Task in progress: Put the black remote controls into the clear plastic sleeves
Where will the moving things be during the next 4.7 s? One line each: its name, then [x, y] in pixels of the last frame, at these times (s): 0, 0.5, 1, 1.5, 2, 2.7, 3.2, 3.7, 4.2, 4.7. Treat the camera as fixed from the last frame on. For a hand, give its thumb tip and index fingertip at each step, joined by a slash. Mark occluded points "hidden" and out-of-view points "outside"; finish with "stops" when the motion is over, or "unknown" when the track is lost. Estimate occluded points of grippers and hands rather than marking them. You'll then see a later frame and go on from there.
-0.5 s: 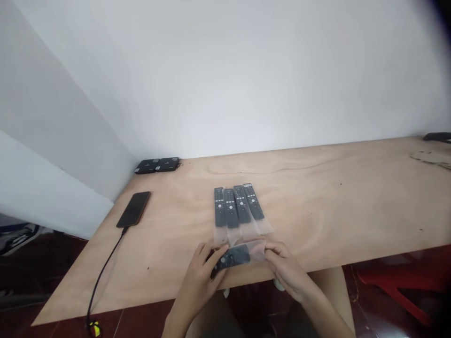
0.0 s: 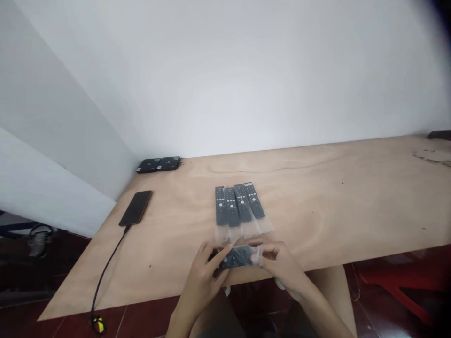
black remote control: [236, 256] [247, 254] [272, 249] [244, 257] [211, 252] [209, 212] stops
black remote control: [221, 206] [221, 206] [221, 206] [221, 206] [221, 206] [221, 206] [220, 211] [242, 248] [249, 260] [232, 256]
clear plastic sleeve: [237, 255] [232, 256] [204, 254] [191, 256] [183, 244] [187, 215] stops
clear plastic sleeve: [221, 214] [221, 214] [221, 214] [221, 214] [221, 214] [221, 214] [220, 218] [249, 254] [258, 262] [244, 254]
left hand: [224, 263]/[234, 245] [218, 269]/[222, 251] [184, 247]/[187, 238] [191, 250]/[194, 247] [193, 262]/[190, 256] [188, 235]/[192, 228] [204, 240]/[209, 228] [207, 233]/[214, 226] [244, 272]/[249, 249] [226, 262]/[230, 245]
right hand: [250, 255]/[247, 259] [272, 243]/[271, 247] [293, 246]/[290, 241] [264, 260]/[263, 260] [220, 276]/[217, 270] [210, 232]/[205, 221] [214, 244]/[213, 232] [263, 272]/[251, 258] [261, 269]/[249, 259] [271, 253]/[266, 249]

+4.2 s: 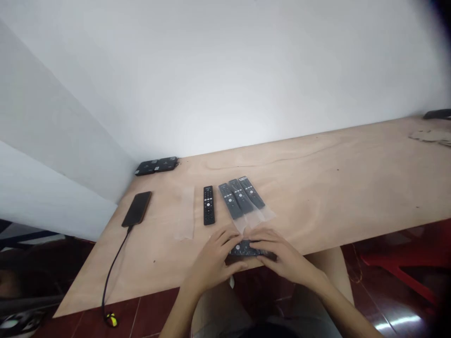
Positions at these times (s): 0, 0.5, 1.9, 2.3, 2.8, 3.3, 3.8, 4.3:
black remote control: [248, 249] [231, 247] [231, 244] [230, 244] [230, 245] [234, 246] [265, 241] [253, 249]
clear plastic sleeve: [254, 249] [241, 243] [238, 242] [236, 240] [234, 242] [232, 245] [215, 253] hidden
left hand: [244, 260]/[247, 239] [226, 253]/[229, 237] [225, 251]/[227, 236] [224, 252]/[227, 236] [223, 253]/[227, 237] [223, 256]/[226, 239] [191, 262]/[191, 247] unknown
right hand: [259, 257]/[247, 248] [268, 241]/[263, 238] [255, 235]/[250, 241] [252, 233]/[249, 243] [247, 240]/[247, 247] [248, 241]/[248, 246] [284, 236]/[282, 227] [268, 249]/[269, 245]

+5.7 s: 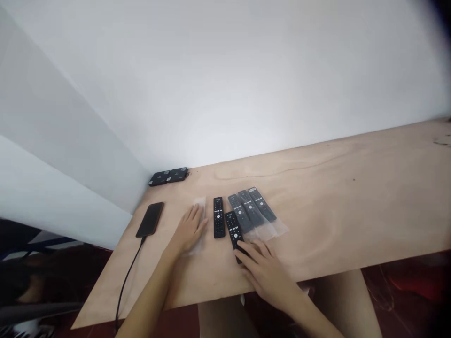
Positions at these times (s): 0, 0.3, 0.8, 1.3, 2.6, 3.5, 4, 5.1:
black remote control: [235, 235] [232, 227] [227, 220] [229, 214] stops
black remote control: [240, 213] [240, 213] [240, 213] [251, 233] [243, 258] [288, 251] [261, 246] [238, 207]
clear plastic sleeve: [244, 221] [244, 221] [244, 221] [254, 241] [250, 257] [239, 262] [224, 271] [233, 267]
left hand: [205, 220]/[203, 206] [209, 221]/[209, 206] [230, 242]/[230, 227] [228, 235]/[230, 222] [233, 267]/[236, 248] [223, 274]/[227, 260] [204, 279]/[210, 265] [228, 273]/[229, 256]
right hand: [247, 268]/[235, 255] [242, 259]/[231, 244] [239, 241]/[233, 225] [260, 258]/[254, 256] [272, 247]/[268, 256] [310, 245]/[307, 236] [275, 257]/[274, 257] [247, 242]/[242, 241]

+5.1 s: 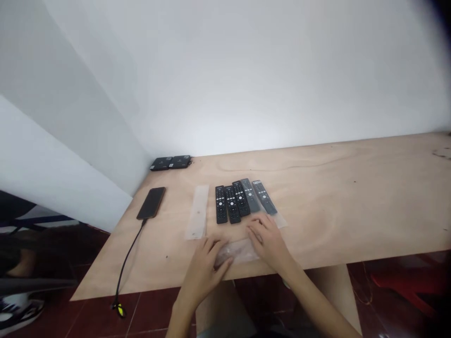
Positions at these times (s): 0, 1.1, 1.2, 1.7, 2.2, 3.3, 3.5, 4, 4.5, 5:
black remote control: [251, 195] [251, 195] [251, 195] [251, 195] [251, 195] [251, 195] [252, 194] [270, 227] [259, 248] [248, 240]
clear plastic sleeve: [236, 252] [253, 247] [253, 246] [203, 216] [200, 210] stops
clear plastic sleeve: [254, 203] [254, 203] [254, 203] [254, 203] [254, 203] [254, 203] [255, 199] [275, 234] [269, 249] [260, 237]
left hand: [229, 258]/[230, 243] [221, 237]/[216, 223] [230, 239]/[221, 224] [198, 213]/[191, 206] [199, 201]/[197, 193] [231, 220]/[234, 209] [230, 219]/[234, 207] [241, 233]/[246, 216] [246, 255]/[252, 237] [235, 247]/[238, 231]
right hand: [249, 230]/[243, 229] [255, 243]/[257, 249] [252, 239]/[255, 243] [250, 233]/[247, 234] [249, 234]/[246, 237] [246, 226]/[237, 218] [249, 221]/[242, 210] [279, 252]/[273, 239] [277, 258]/[268, 241] [280, 233]/[276, 245]

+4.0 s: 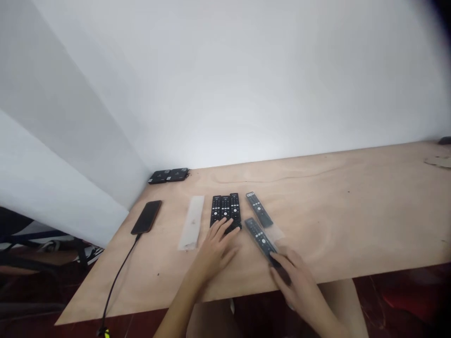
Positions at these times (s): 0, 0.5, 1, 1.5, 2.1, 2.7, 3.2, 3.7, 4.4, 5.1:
black remote control: [262, 241] [249, 265] [239, 258] [238, 258] [238, 256] [241, 258] [268, 257] [280, 253] [255, 224] [247, 211]
clear plastic sleeve: [267, 249] [258, 266] [249, 255] [245, 256] [243, 254] [241, 257] [242, 261] [224, 263] [225, 265] [233, 268]
left hand: [235, 247]/[240, 229] [241, 272]/[246, 252] [229, 263]/[232, 246] [228, 264]/[232, 246] [229, 264]/[231, 246] [233, 269]/[237, 249] [228, 272]/[232, 255] [207, 269]/[210, 261] [209, 270]/[213, 262] [221, 264]/[222, 263]
right hand: [274, 268]/[268, 255] [272, 275]/[262, 256] [273, 247]/[269, 261] [265, 249]/[265, 262] [259, 248]/[256, 253] [256, 250]/[251, 252] [293, 251]/[289, 250] [300, 258]/[302, 257] [263, 245]/[255, 242] [250, 262]/[246, 265]

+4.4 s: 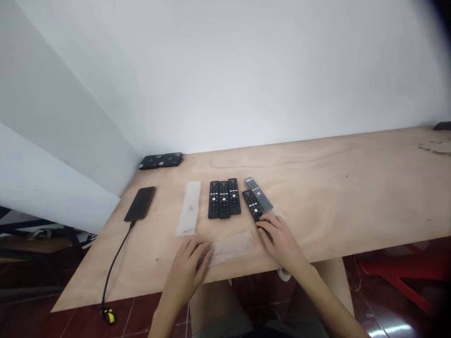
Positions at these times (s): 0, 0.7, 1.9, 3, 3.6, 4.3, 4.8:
black remote control: [254, 208] [246, 196] stops
black remote control: [259, 194] [259, 194] [259, 194] [259, 194] [259, 194] [284, 225] [243, 247]
clear plastic sleeve: [225, 249] [234, 251] [237, 236] [186, 212] [192, 202] [189, 208] [189, 208]
clear plastic sleeve: [263, 201] [263, 201] [263, 201] [263, 201] [263, 201] [291, 229] [254, 247]
left hand: [209, 254]/[212, 246] [221, 248]/[221, 247] [228, 239]/[224, 232] [201, 190]/[199, 181] [198, 213]/[199, 199] [227, 240]/[233, 230] [235, 255]/[240, 241]
right hand: [263, 228]/[255, 226] [250, 245]/[246, 247] [243, 233]/[242, 234] [246, 231]/[242, 236] [250, 228]/[244, 230] [304, 241]/[295, 231] [271, 251]/[261, 237]

